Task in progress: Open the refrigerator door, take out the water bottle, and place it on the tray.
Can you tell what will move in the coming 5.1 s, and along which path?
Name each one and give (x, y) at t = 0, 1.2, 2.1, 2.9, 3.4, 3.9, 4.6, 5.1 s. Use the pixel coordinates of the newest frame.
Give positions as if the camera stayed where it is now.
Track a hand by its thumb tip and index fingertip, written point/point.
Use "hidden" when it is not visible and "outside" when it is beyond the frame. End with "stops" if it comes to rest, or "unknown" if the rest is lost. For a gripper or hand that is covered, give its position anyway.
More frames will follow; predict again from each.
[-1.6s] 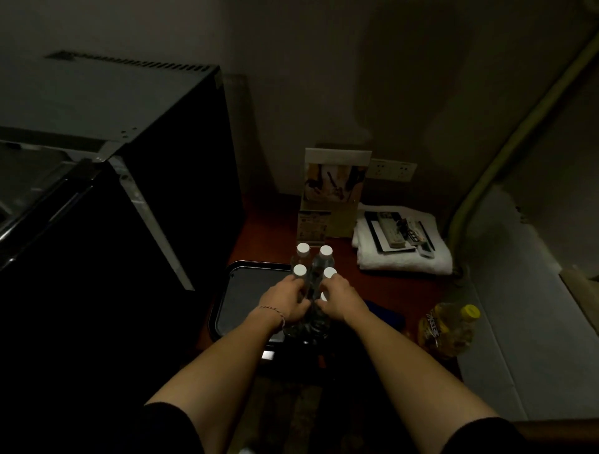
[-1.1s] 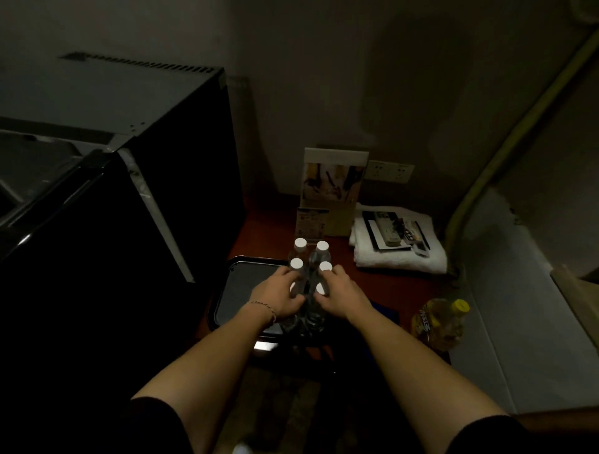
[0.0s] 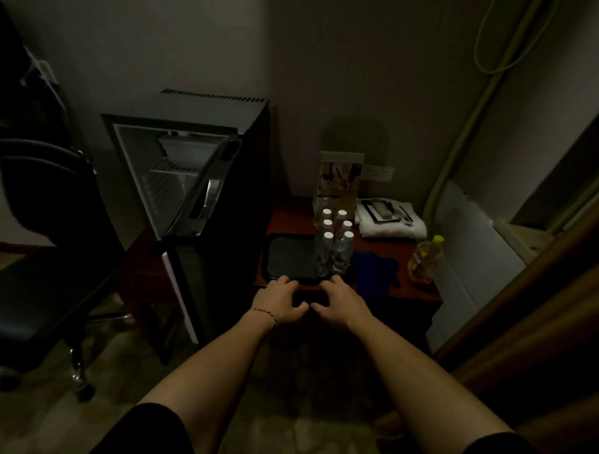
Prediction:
clear white-capped water bottle: hidden (175, 191) (175, 191) hidden hidden (184, 192) (155, 208) (114, 247)
clear white-capped water bottle: hidden (211, 195) (211, 195) (211, 195) (208, 194) (210, 195) (177, 202) (137, 239)
left hand: (308, 301)/(299, 286) (104, 327)/(101, 313) (144, 234)/(144, 227) (182, 203)/(186, 193) (189, 189)/(192, 183) (195, 184)/(193, 177) (166, 201)/(170, 199) (128, 227)/(130, 222)
right hand: (311, 302)/(317, 287) (101, 355)/(111, 338) (157, 239)/(167, 232) (185, 203)/(195, 200) (198, 197)/(206, 180) (203, 187)/(210, 183) (170, 197)/(175, 191) (131, 223)/(140, 216)

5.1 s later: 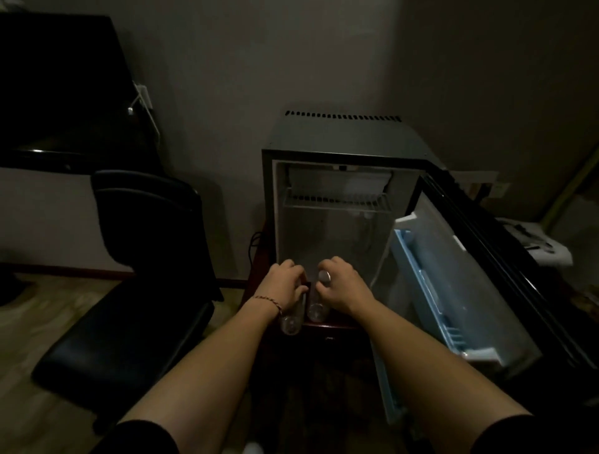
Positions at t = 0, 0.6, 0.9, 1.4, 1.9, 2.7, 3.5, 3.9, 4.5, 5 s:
clear white-capped water bottle: (293, 311) (326, 435) outside outside outside (479, 285) (443, 265) (445, 268) (445, 273) (445, 273)
clear white-capped water bottle: (319, 301) (359, 419) outside outside outside (493, 279) (452, 267) stops
left hand: (306, 286)/(303, 278) (343, 383)/(342, 370) (417, 452)/(406, 431) outside outside (481, 265)/(473, 260) (445, 250)/(441, 245) (451, 252)/(442, 245) (479, 254)/(466, 243) (545, 360)/(518, 346)
right hand: (316, 283)/(319, 273) (353, 398)/(355, 377) outside/(426, 437) outside outside (502, 262)/(496, 255) (458, 250)/(455, 246) (457, 252)/(453, 247) (495, 256)/(491, 249) (561, 356)/(545, 334)

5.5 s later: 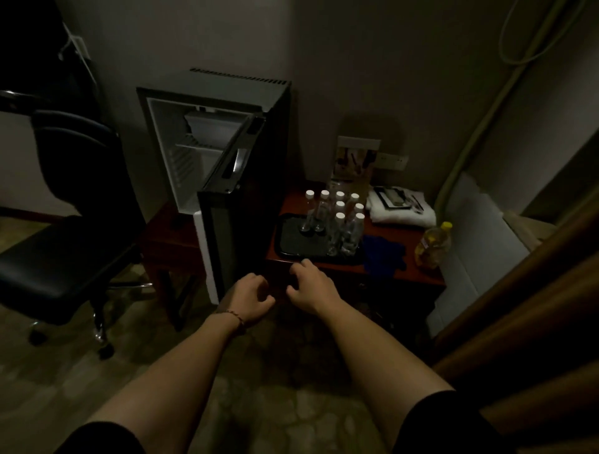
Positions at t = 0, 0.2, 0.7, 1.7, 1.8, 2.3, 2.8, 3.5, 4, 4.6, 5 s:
clear white-capped water bottle: hidden hidden hidden (251, 173) (251, 173) (251, 173) (246, 175) (238, 179) (199, 196) (177, 226) (157, 266)
left hand: (274, 297)/(270, 289) (248, 315)/(245, 310) (180, 302)/(177, 288) (177, 198)/(177, 193) (180, 191)/(181, 187) (202, 185)/(207, 178) (212, 186)/(215, 179) (205, 183)/(207, 176) (188, 187)/(192, 183) (173, 211)/(172, 204) (161, 242)/(164, 231)
right hand: (287, 286)/(291, 273) (255, 303)/(261, 288) (184, 301)/(192, 283) (191, 194)/(201, 188) (196, 186)/(207, 182) (220, 171)/(235, 167) (234, 162)/(243, 161) (233, 172)/(241, 167) (200, 185)/(207, 185) (179, 211)/(186, 208) (156, 246)/(162, 241)

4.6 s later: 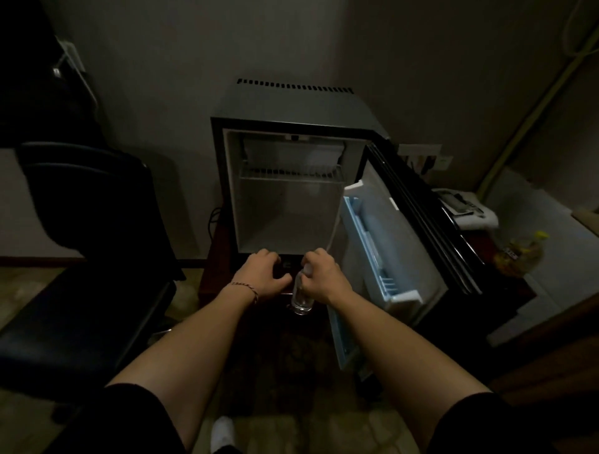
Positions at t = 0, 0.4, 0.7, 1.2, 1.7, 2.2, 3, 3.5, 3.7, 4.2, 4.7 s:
clear white-capped water bottle: (302, 293) (310, 356) (340, 407) (449, 439) (515, 377) (482, 286) (410, 245) stops
left hand: (292, 274)/(279, 262) (303, 324)/(292, 304) (327, 368)/(314, 344) (423, 413)/(410, 395) (497, 363)/(475, 348) (467, 262)/(448, 253) (403, 215)/(393, 213) (400, 216)/(389, 210) (398, 214)/(387, 207) (394, 220)/(385, 212) (396, 214)/(388, 209)
right hand: (303, 274)/(305, 267) (304, 332)/(307, 322) (340, 383)/(341, 366) (462, 424)/(457, 407) (526, 356)/(520, 341) (488, 268)/(484, 264) (413, 230)/(409, 227) (410, 229)/(403, 226) (410, 213)/(408, 209) (400, 220)/(392, 210) (404, 211)/(398, 206)

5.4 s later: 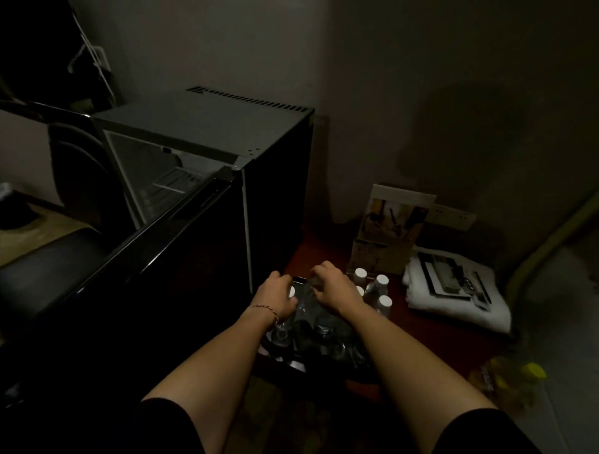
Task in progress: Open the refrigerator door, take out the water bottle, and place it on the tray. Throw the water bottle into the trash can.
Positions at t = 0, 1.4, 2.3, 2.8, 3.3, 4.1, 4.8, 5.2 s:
clear white-capped water bottle: (284, 323) outside outside outside outside outside outside outside
clear white-capped water bottle: (312, 304) outside outside outside outside outside outside outside
left hand: (295, 294)/(290, 286) outside outside outside outside outside outside outside
right hand: (312, 288)/(312, 276) outside outside outside outside outside outside outside

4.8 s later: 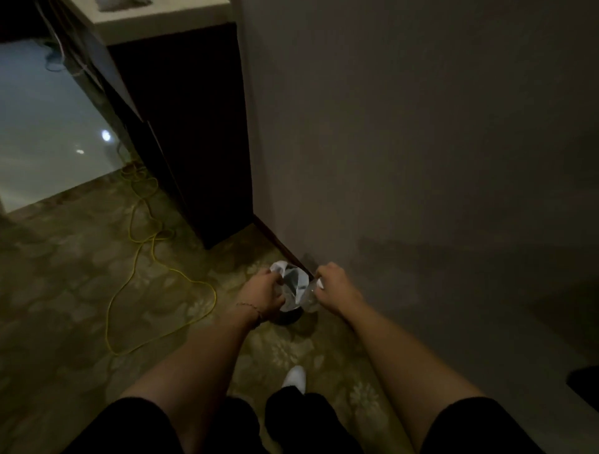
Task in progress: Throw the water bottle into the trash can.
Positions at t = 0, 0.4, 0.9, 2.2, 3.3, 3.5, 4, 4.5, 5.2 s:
clear white-capped water bottle: (284, 296) (284, 275) (282, 282) hidden hidden hidden hidden hidden hidden
clear white-capped water bottle: (312, 297) (299, 272) (292, 284) hidden hidden hidden hidden hidden hidden
left hand: (283, 291)/(282, 278) (289, 267)/(289, 260) (285, 274)/(288, 270) (448, 336)/(438, 310) unknown
right hand: (316, 284)/(316, 279) (300, 265)/(303, 261) (292, 279)/(294, 275) (462, 362)/(486, 364) unknown

